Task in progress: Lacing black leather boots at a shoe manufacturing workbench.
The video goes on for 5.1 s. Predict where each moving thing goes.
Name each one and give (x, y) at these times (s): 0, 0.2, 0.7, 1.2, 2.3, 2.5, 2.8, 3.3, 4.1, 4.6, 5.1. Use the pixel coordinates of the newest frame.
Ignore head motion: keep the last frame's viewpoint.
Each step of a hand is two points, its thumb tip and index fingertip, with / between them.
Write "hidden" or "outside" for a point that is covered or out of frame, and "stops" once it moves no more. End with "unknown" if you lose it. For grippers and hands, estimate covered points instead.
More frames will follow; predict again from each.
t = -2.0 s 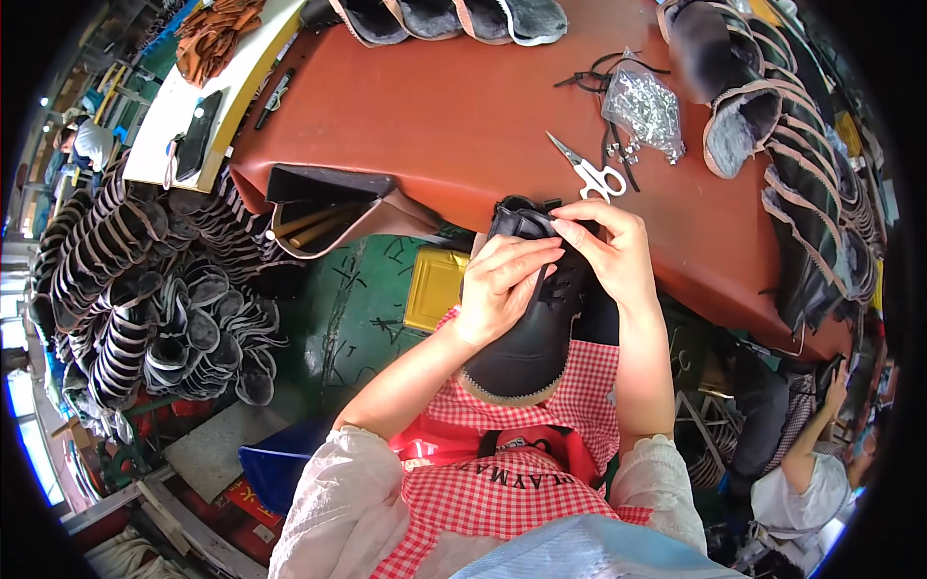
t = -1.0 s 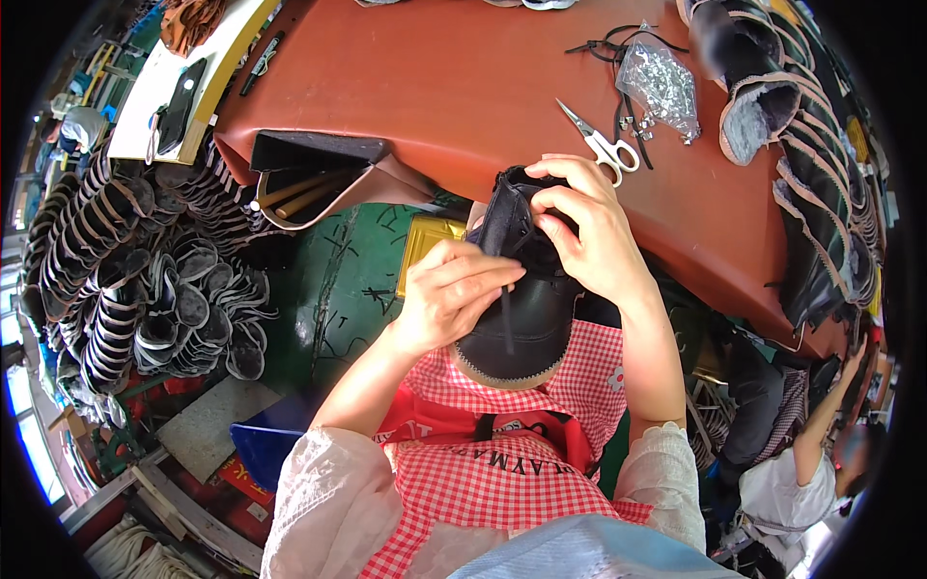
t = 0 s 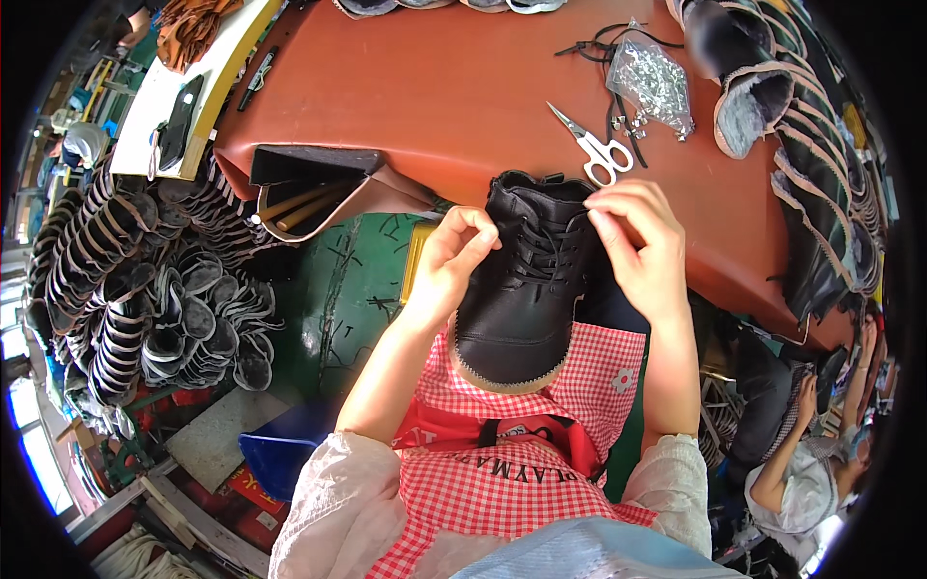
black leather boot upper: (521, 282) (524, 282) (528, 282) (531, 299) (525, 301) (527, 306) (526, 305) (527, 290) (538, 289) stops
black shoelace: (539, 249) (537, 249) (547, 245) (598, 236) (570, 257) stops
left hand: (492, 233)/(488, 229) (502, 222)/(495, 211) (506, 221)/(495, 217) (585, 247)/(596, 217) (568, 234)/(575, 228) (562, 236)/(568, 234) (562, 232)/(567, 232) (572, 234)/(575, 232) (573, 231)/(579, 226) stops
right hand: (592, 218)/(597, 209) (550, 258)/(577, 246) (606, 233)/(622, 231) (614, 239)/(626, 227) (570, 257)/(578, 252) (569, 259)/(578, 253) (570, 259)/(577, 252) (570, 261)/(577, 252) (601, 258)/(607, 241) (594, 264)/(606, 263) (602, 256)/(609, 254)

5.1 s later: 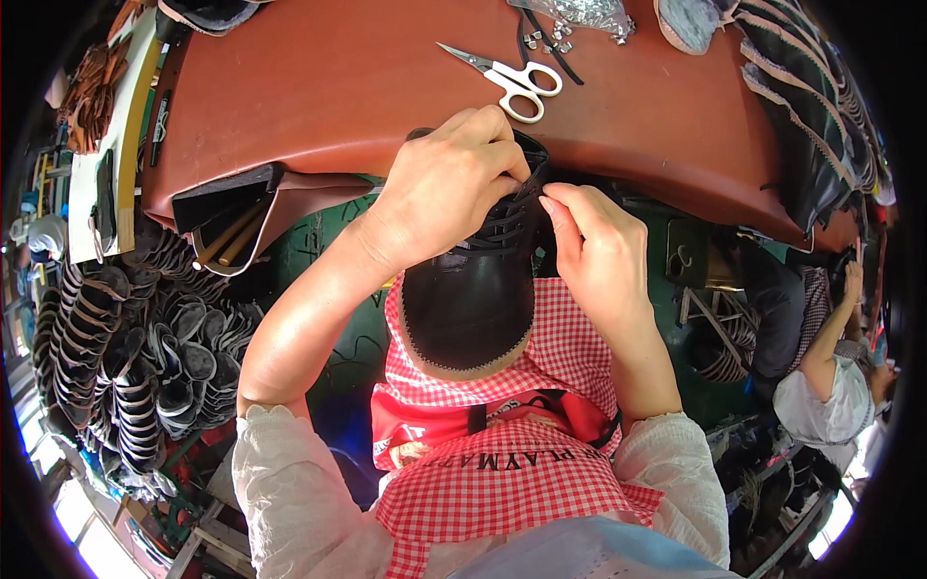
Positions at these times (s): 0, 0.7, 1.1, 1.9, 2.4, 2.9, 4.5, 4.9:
black leather boot upper: (475, 261) (473, 262) (471, 271) (450, 285) (422, 332) (421, 354) (343, 157) (278, 171)
white-handled scissors: (507, 80) (507, 80) (507, 80) (507, 80) (505, 62) (460, 295) (517, 347) (467, 345)
black shoelace: (510, 220) (503, 214) (506, 219) (468, 214) (384, 307) (369, 345) (295, 254) (299, 262)
left hand: (506, 181)/(510, 172) (504, 154)/(513, 141) (508, 141)/(503, 136) (490, 211)/(445, 187) (359, 307)/(346, 284) (335, 337)/(343, 320) (337, 323)/(319, 255) (364, 314)/(316, 238)
right hand: (549, 203)/(557, 199) (557, 211)/(572, 211) (634, 230)/(636, 231) (566, 172)/(561, 158) (526, 81)/(528, 57) (491, 297)/(456, 254) (509, 362)/(517, 313) (480, 364)/(479, 328)

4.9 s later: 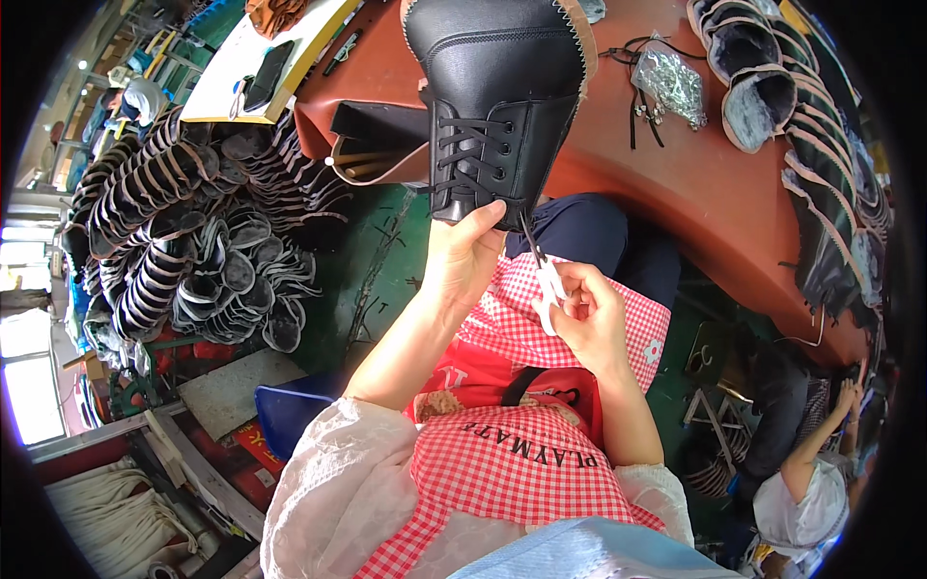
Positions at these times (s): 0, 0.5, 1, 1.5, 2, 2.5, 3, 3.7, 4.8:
black leather boot upper: (492, 101) (491, 104) (482, 106) (460, 133) (513, 165) (518, 233) (511, 282) (517, 281) (432, 117)
white-handled scissors: (546, 275) (539, 273) (581, 229) (580, 119) stops
black shoelace: (471, 159) (471, 167) (455, 170) (422, 194) (436, 201) (474, 238) (492, 275) hidden (384, 180)
small metal lace tip: hidden hidden hidden hidden hidden (612, 108) (500, 230) (498, 244) (345, 188)
left hand: (500, 206)/(483, 155) (504, 215)/(484, 160) (488, 213)/(467, 164) (445, 233)/(429, 187) (396, 208)/(424, 195) (444, 212)/(463, 207) (481, 255)/(461, 257) (489, 263)/(467, 257) (348, 196)/(378, 168)
right hand: (541, 309)/(552, 278) (532, 303)/(538, 271) (568, 253)/(576, 234) (608, 130)/(610, 125) (645, 124)/(648, 121) (619, 122)/(612, 110) (515, 233)/(510, 222) (510, 246)/(510, 230) (663, 133)/(667, 127)

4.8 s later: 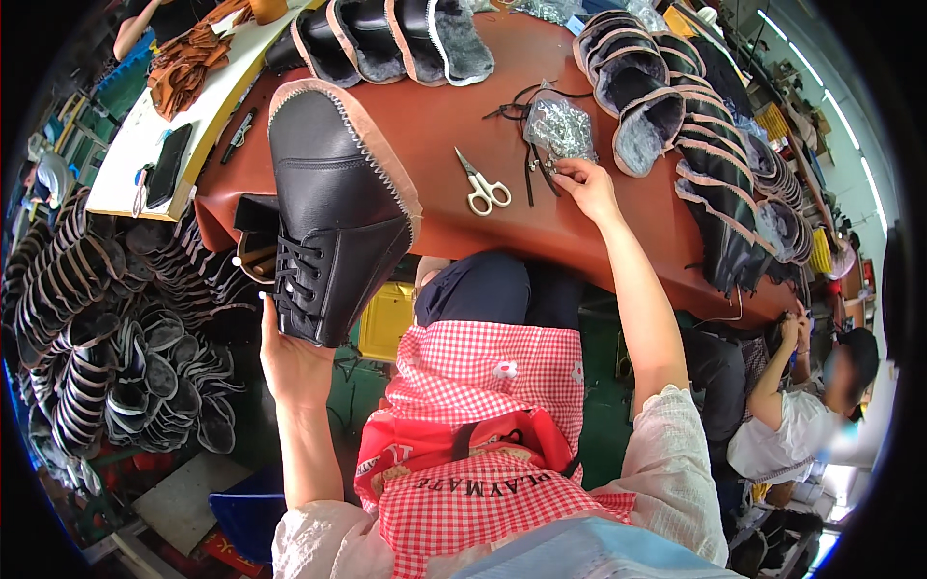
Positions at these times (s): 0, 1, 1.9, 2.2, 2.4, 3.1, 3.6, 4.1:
black leather boot upper: (336, 210) (363, 205) (353, 201) (352, 211) (358, 213) (368, 213) (377, 206) (391, 203)
black shoelace: (298, 282) (336, 276) (369, 281) (377, 290) (380, 297) (391, 296) (389, 285) (388, 270)
small metal lace tip: (262, 295) (300, 303) (331, 335) (340, 348) (345, 357) (355, 354) (350, 339) (346, 309)
small metal lace tip: hidden (564, 162) (433, 305) (436, 309) (435, 309) (434, 308) (441, 307) (437, 298)
left hand: (266, 303)/(291, 270) (301, 306)/(341, 273) (416, 316)/(382, 284) (420, 320)/(387, 292) (422, 322)/(390, 295) (430, 323)/(404, 297) (403, 325)/(379, 294) (371, 308)/(379, 281)
right hand: (555, 177)/(558, 169) (565, 166)/(568, 162) (444, 312)/(430, 299) (442, 311)/(437, 304) (438, 314)/(437, 307) (436, 313)/(436, 311) (443, 306)/(445, 305) (443, 306)/(443, 307)

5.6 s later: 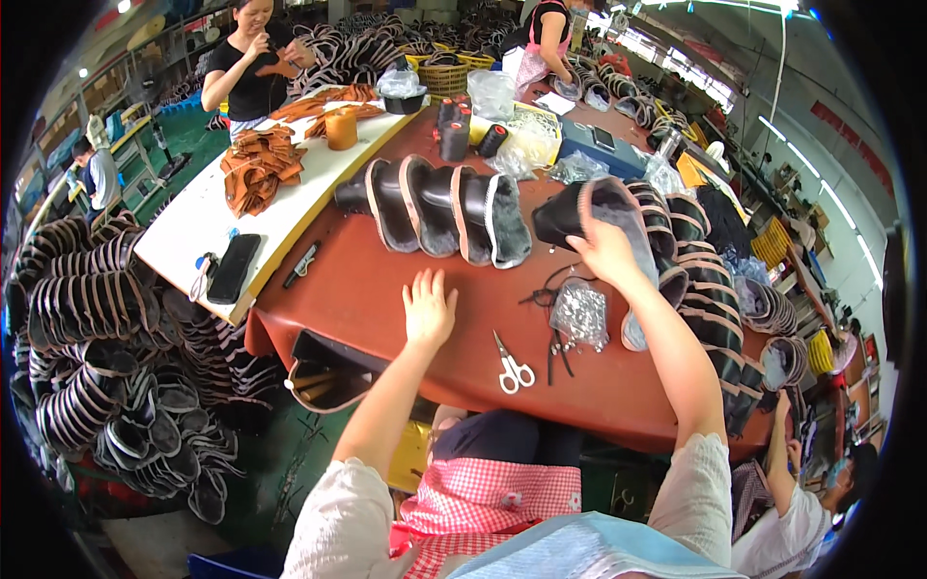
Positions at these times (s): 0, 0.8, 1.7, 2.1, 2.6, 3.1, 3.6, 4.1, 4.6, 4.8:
black leather boot upper: (594, 220) (500, 207) (500, 207) (500, 207) (500, 207) (500, 207) (500, 207) (500, 207) hidden hidden
black leather boot upper: (659, 301) (655, 276) (640, 291) (642, 285) (584, 349) (482, 446) (492, 456) (498, 457) (487, 454) (486, 454)
black shoelace: hidden hidden (533, 305) (489, 283) (390, 344) (414, 354) (446, 396) (482, 439) (519, 474) (537, 474)
left hand: (450, 298)/(435, 275) (444, 298)/(430, 279) (532, 303)/(522, 305) (403, 215)/(414, 219) (371, 310)/(368, 298) (495, 384)/(499, 376) (495, 397)/(485, 398) (496, 431)/(472, 469) (519, 488)/(496, 513) (505, 510)/(513, 502)
right hand: (564, 243)/(573, 232) (628, 273)/(638, 260) (612, 324)/(635, 311) (632, 299)/(639, 302) (623, 407)/(614, 380) (523, 470)/(506, 457) (546, 475)/(543, 474) (505, 461)/(515, 437) (533, 458)/(534, 445) (534, 456)/(536, 448)

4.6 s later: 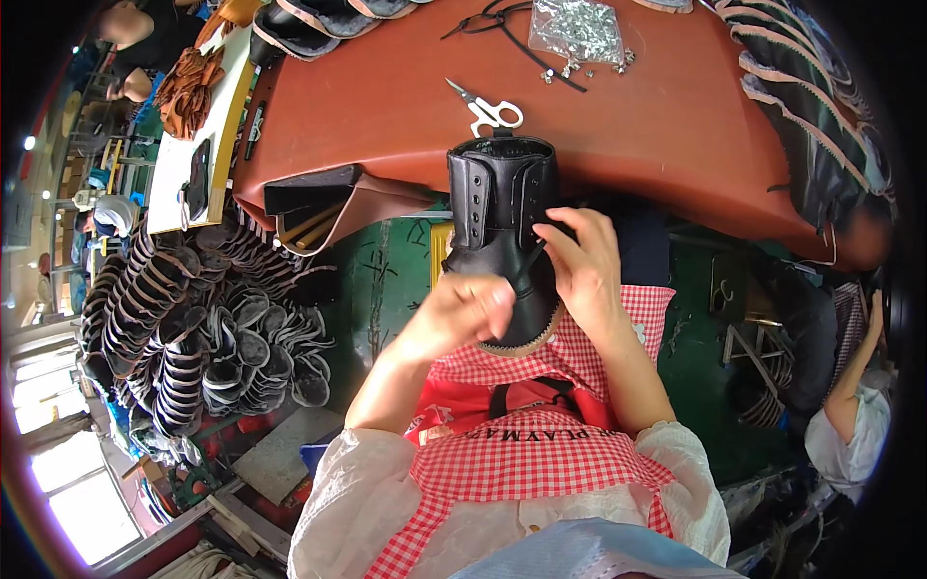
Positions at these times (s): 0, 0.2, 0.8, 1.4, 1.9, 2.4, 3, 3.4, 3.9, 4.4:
black leather boot upper: (501, 243) (504, 243) (508, 245) (511, 244) (512, 244) (501, 246) (465, 262) (452, 263) (485, 248) (498, 240)
black shoelace: (524, 268) (563, 264) (535, 258) (542, 257) (540, 245) (412, 252) (428, 237) (441, 262) (466, 270) (495, 283)
left hand: (511, 293)/(492, 334) (519, 324)/(527, 313) (511, 247)/(513, 233) (516, 249)/(518, 235) (514, 251)/(512, 239) (317, 269)/(311, 259) (424, 240)/(420, 215) (383, 216)/(389, 200) (449, 222)/(457, 208) (488, 232)/(484, 219)
right hand: (557, 240)/(548, 220) (560, 237)/(559, 224) (548, 241)/(551, 231) (543, 240)/(552, 233) (552, 242)/(554, 234) (501, 267)/(522, 256) (435, 263)/(450, 261) (494, 329)/(504, 321) (524, 219)/(521, 210) (512, 238)/(516, 229)

